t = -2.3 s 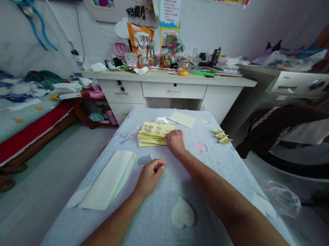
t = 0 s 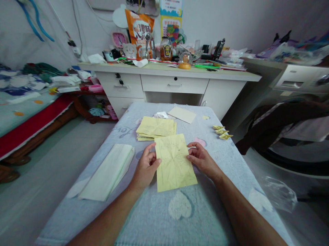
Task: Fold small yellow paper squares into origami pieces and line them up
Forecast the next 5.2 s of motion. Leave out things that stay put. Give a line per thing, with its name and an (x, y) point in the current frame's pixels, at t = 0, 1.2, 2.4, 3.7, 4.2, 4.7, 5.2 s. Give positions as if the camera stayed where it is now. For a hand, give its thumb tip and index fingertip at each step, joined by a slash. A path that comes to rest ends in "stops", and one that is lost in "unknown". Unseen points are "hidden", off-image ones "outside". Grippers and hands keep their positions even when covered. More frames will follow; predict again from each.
left hand: (162, 159)/(156, 145) (167, 171)/(169, 171) (164, 166)/(167, 160) (163, 162)/(165, 152) (167, 157)/(165, 155) (165, 156)/(165, 160) (164, 155)/(164, 157)
right hand: (187, 157)/(188, 148) (187, 165)/(184, 166) (189, 164)/(186, 149) (180, 158)/(181, 150) (183, 157)/(185, 148) (184, 155)/(185, 161) (183, 157)/(184, 162)

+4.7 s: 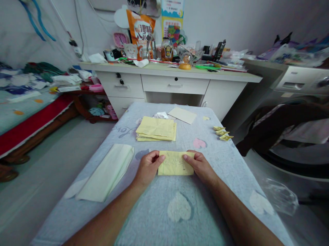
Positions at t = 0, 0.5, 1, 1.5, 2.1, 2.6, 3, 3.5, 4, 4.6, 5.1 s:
yellow paper square with black handwriting: (176, 163) (175, 164) (175, 165) (175, 167) (174, 168) (173, 167) (172, 168) (170, 166) (170, 167) (174, 168) (174, 168)
left hand: (165, 157)/(164, 161) (164, 156)/(163, 158) (163, 156)/(163, 158) (162, 156)/(162, 160) (162, 159)/(162, 163) (162, 160)/(165, 161) (164, 163)/(164, 160) (168, 178)/(165, 160) (162, 174)/(164, 160) (159, 180)/(164, 160) (160, 186)/(164, 159)
right hand: (184, 155)/(184, 161) (183, 157)/(184, 163) (182, 157)/(184, 163) (183, 157)/(186, 163) (184, 158)/(187, 162) (184, 159)/(180, 155) (175, 165)/(178, 162) (168, 173)/(178, 163) (166, 176)/(178, 163) (187, 176)/(193, 153) (188, 179)/(184, 161)

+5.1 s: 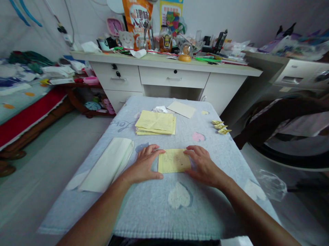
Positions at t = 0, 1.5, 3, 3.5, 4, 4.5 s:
yellow paper square with black handwriting: (174, 161) (172, 153) stops
left hand: (160, 178)/(164, 152) (160, 152)/(165, 153) (166, 165)/(168, 165) (164, 162)/(166, 164) stops
right hand: (187, 170)/(183, 153) (181, 166)/(178, 167) (178, 168)/(177, 167) (178, 161)/(181, 165) stops

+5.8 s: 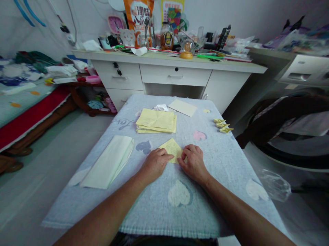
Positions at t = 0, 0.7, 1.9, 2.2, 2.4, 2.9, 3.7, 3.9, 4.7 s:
yellow paper square with black handwriting: (172, 150) (172, 149) (171, 149) (171, 148) (173, 150) (175, 153) (171, 148) (175, 143) (172, 149)
left hand: (168, 160)/(175, 158) (167, 160)/(174, 156) (168, 157)/(171, 156) (168, 159)/(168, 155) (167, 160)/(168, 154) (166, 160)/(168, 153) (167, 156)/(156, 134) (167, 152)/(161, 138) (161, 146)/(160, 149)
right hand: (180, 158)/(182, 159) (177, 160)/(173, 160) (175, 159)/(175, 157) (171, 159)/(175, 155) (174, 160)/(178, 148) (190, 161)/(190, 145) (177, 152)/(178, 140) (180, 145)/(182, 144) (174, 157)/(170, 149)

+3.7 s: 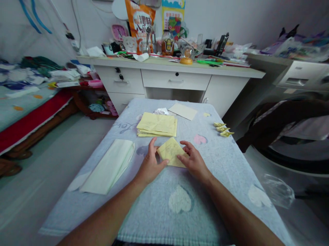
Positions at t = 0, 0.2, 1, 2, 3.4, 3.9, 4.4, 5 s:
yellow paper square with black handwriting: (172, 152) (176, 147) (172, 153) (171, 171) stops
left hand: (167, 160)/(156, 138) (168, 157)/(161, 142) (162, 151)/(161, 153) (166, 161)/(170, 157) (167, 161)/(170, 156) (166, 162)/(172, 157) (166, 161)/(171, 153) (166, 161)/(172, 158)
right hand: (177, 156)/(179, 144) (181, 150)/(182, 148) (175, 161)/(171, 153) (179, 162)/(174, 161) (176, 170)/(171, 169) (176, 171)/(170, 169) stops

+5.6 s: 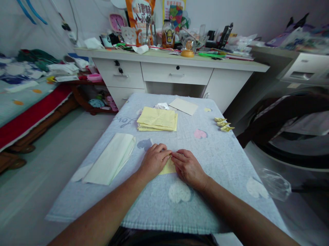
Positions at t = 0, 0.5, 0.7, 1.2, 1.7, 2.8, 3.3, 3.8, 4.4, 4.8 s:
left hand: (168, 156)/(173, 153) (169, 157)/(173, 153) (170, 156)/(173, 153) (169, 158)/(172, 152) (169, 159)/(173, 152) (171, 164)/(172, 152) (170, 168)/(173, 156) (168, 177)/(168, 164) (166, 167)/(167, 167) (167, 163)/(165, 167)
right hand: (176, 165)/(169, 161) (177, 165)/(169, 161) (177, 166)/(170, 162) (184, 173)/(180, 171) unknown

